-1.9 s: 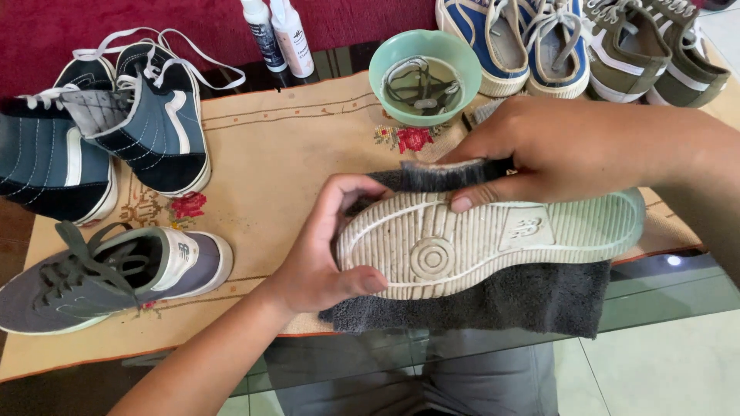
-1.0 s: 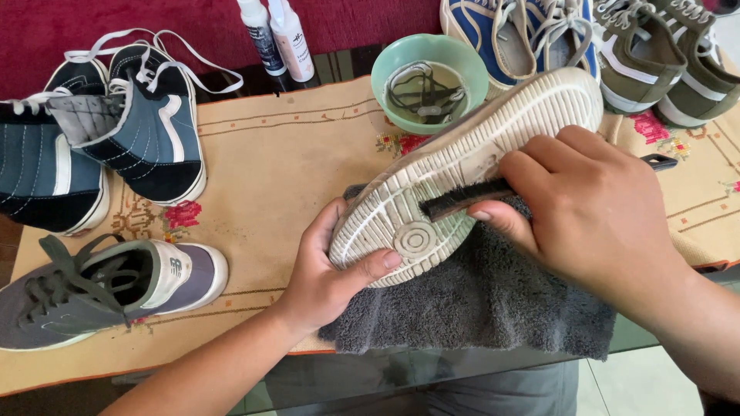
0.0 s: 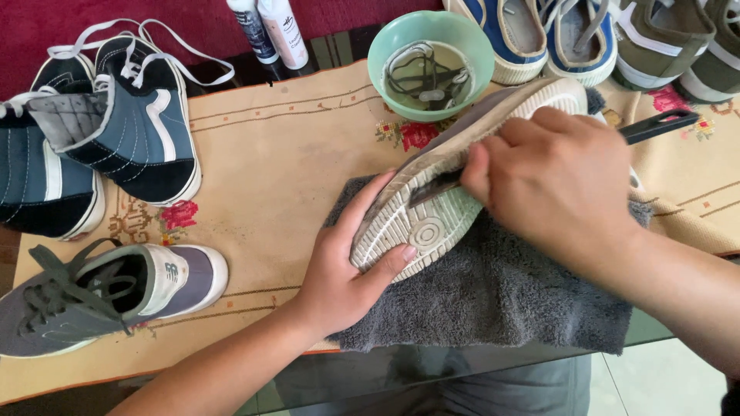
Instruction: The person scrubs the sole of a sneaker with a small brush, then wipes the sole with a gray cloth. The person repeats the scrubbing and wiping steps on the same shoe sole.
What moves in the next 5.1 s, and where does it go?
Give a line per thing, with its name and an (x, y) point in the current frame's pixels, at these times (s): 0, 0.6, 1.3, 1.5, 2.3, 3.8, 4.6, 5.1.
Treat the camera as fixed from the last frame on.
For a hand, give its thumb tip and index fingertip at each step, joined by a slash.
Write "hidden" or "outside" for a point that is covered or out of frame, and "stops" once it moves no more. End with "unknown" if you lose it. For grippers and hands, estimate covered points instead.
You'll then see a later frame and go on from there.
narrow black long-handled brush: (549, 157) (534, 156) (564, 156) (541, 153) (519, 181) (534, 166) (556, 162) (554, 166)
right hand: (474, 138)/(508, 178) (463, 145)/(508, 179) (474, 140)/(525, 172) (464, 139)/(515, 169) (432, 176)/(486, 199) (448, 157)/(502, 182) (466, 148)/(513, 176) (467, 152)/(513, 183)

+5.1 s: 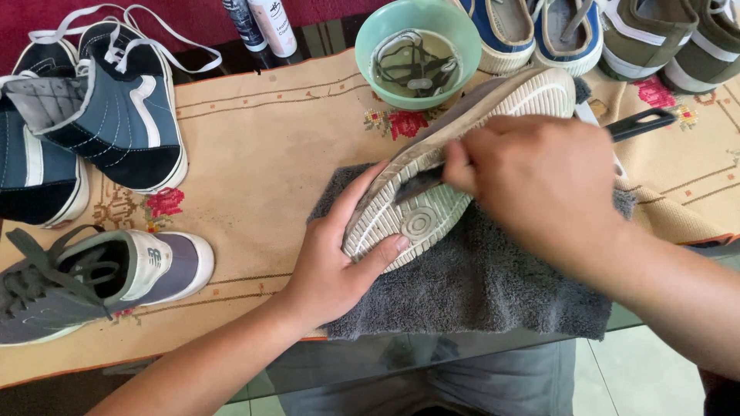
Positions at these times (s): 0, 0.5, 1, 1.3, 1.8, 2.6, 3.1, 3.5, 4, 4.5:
narrow black long-handled brush: (535, 154) (550, 143) (543, 148) (559, 133) (586, 119) (562, 139) (556, 136) (481, 189) (474, 199) (489, 192)
right hand: (451, 140)/(496, 171) (479, 122)/(519, 160) (472, 129)/(509, 164) (494, 106)/(531, 143) (523, 94)/(555, 132) (479, 122)/(530, 160) (492, 115)/(533, 152) (405, 186)/(450, 205) (400, 198)/(442, 218) (419, 185)/(456, 207)

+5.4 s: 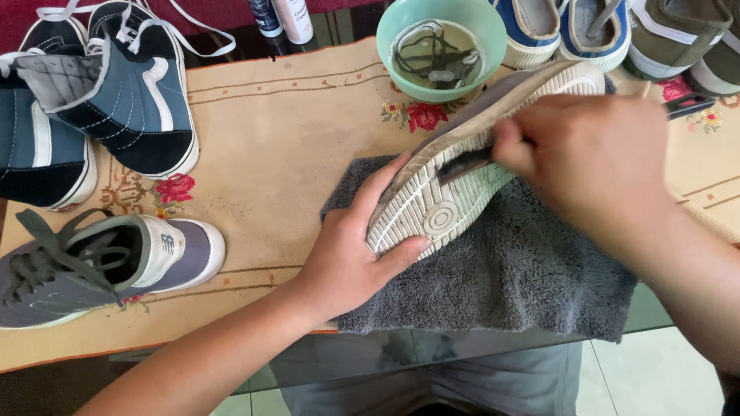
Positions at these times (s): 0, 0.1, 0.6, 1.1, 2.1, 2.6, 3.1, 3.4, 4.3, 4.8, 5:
narrow black long-handled brush: (575, 139) (537, 163) (539, 174) (540, 179) (517, 212) (521, 187) (548, 150) (498, 224) (495, 214) (531, 182) (572, 134)
left hand: (424, 240)/(406, 157) (423, 242)/(404, 157) (423, 244)/(404, 156) (420, 243)/(401, 155) (400, 213)/(395, 156) (378, 213)/(401, 159) (373, 209)/(399, 158) (366, 202)/(397, 158) (341, 199)/(399, 161) (347, 194)/(406, 164) (415, 260)/(388, 159)
right hand: (505, 115)/(546, 149) (463, 150)/(501, 179) (454, 171)/(503, 196) (463, 173)/(511, 199) (440, 211)/(485, 229) (440, 185)/(489, 205) (473, 123)/(514, 162) (423, 215)/(465, 233) (416, 222)/(457, 237) (452, 169)/(502, 194) (514, 100)/(554, 142)

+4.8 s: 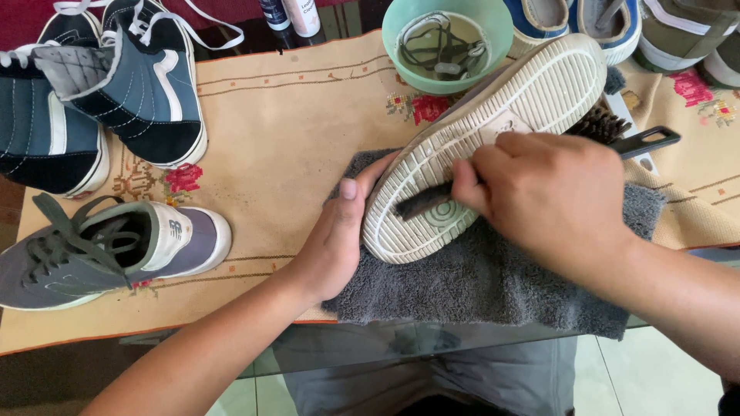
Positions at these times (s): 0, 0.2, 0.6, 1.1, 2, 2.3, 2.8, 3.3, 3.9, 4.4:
gray sneaker with white ribbed sole: (482, 147) (489, 154) (469, 135) (362, 283) (431, 294) (434, 293) (432, 295) (433, 294) (429, 302) (430, 301)
narrow black long-handled brush: (536, 173) (579, 124) outside (587, 53) (519, 167) (510, 167) (479, 182) (481, 180) (466, 188) (494, 175)
left hand: (350, 182)/(409, 154) (418, 250)/(393, 150) (374, 202)/(360, 126) (280, 149)/(321, 142) (365, 155)/(416, 173) (371, 157)/(419, 174) (367, 162)/(415, 174) (367, 159)/(415, 173) (365, 164)/(410, 178) (363, 168)/(411, 180)
right hand: (456, 161)/(506, 186) (520, 91)/(560, 133) outside/(612, 9) (574, 31)/(561, 41) (478, 172)/(516, 185) (452, 175)/(496, 189) (432, 191)/(469, 200) (431, 189)/(470, 197) (421, 204)/(453, 205) (443, 192)/(475, 193)

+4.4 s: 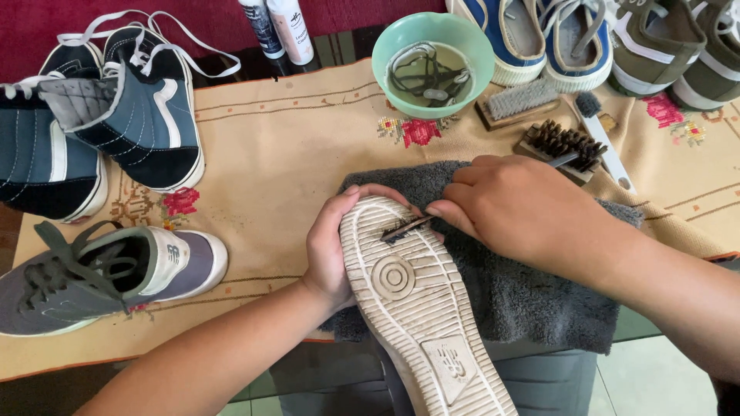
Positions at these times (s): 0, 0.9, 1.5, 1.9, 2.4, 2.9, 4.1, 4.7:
gray sneaker with white ribbed sole: (422, 319) (424, 327) (422, 329) (426, 326) (430, 326) (427, 326) (440, 326) (440, 331)
narrow black long-handled brush: (480, 198) (515, 208) (526, 212) (487, 169) (465, 148) stops
gray cloth: (486, 261) (486, 261) (486, 261) (486, 261) (486, 261) (488, 253) (388, 270) (395, 270)
left hand: (356, 191)/(402, 202) (376, 197)/(418, 214) (369, 202)/(414, 214) (372, 196)/(417, 211) (369, 193)/(417, 214) (372, 181)/(418, 207) (351, 175)/(393, 186) (333, 196)/(364, 203)
right hand: (432, 213)/(464, 213) (459, 223)/(501, 234) (476, 226)/(515, 237) (466, 174)/(473, 168) (500, 146)/(513, 144) (588, 242)/(613, 229) (357, 235)/(332, 197) (421, 235)/(398, 225)

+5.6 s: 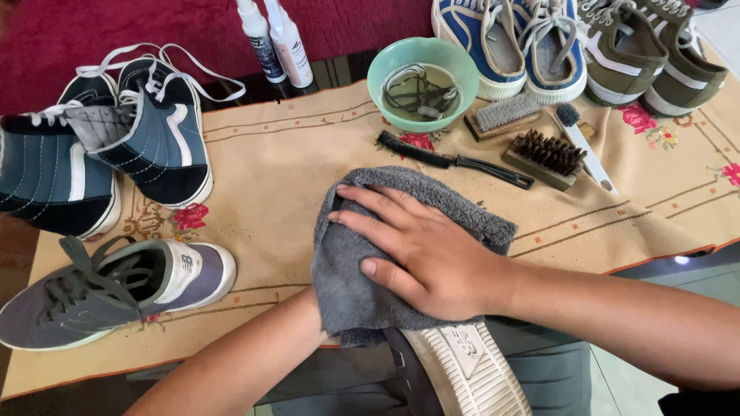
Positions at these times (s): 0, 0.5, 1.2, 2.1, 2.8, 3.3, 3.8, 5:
gray cloth: (399, 252) (405, 235) (448, 196) (412, 238) (410, 265) (407, 253) (405, 241) (401, 233)
left hand: (338, 217)/(370, 220) (363, 198)/(408, 199) (362, 201)/(402, 200) (338, 201)/(368, 194) (338, 195)/(380, 217) (322, 190)/(373, 208) (391, 219)/(395, 208) (351, 190)/(399, 193)
right hand: (365, 264)/(332, 217) (388, 204)/(366, 182) (486, 141)/(470, 131) (382, 246)/(352, 205) (395, 359)/(358, 331) (387, 298)/(357, 261) (394, 253)/(370, 226) (382, 197)/(382, 177)

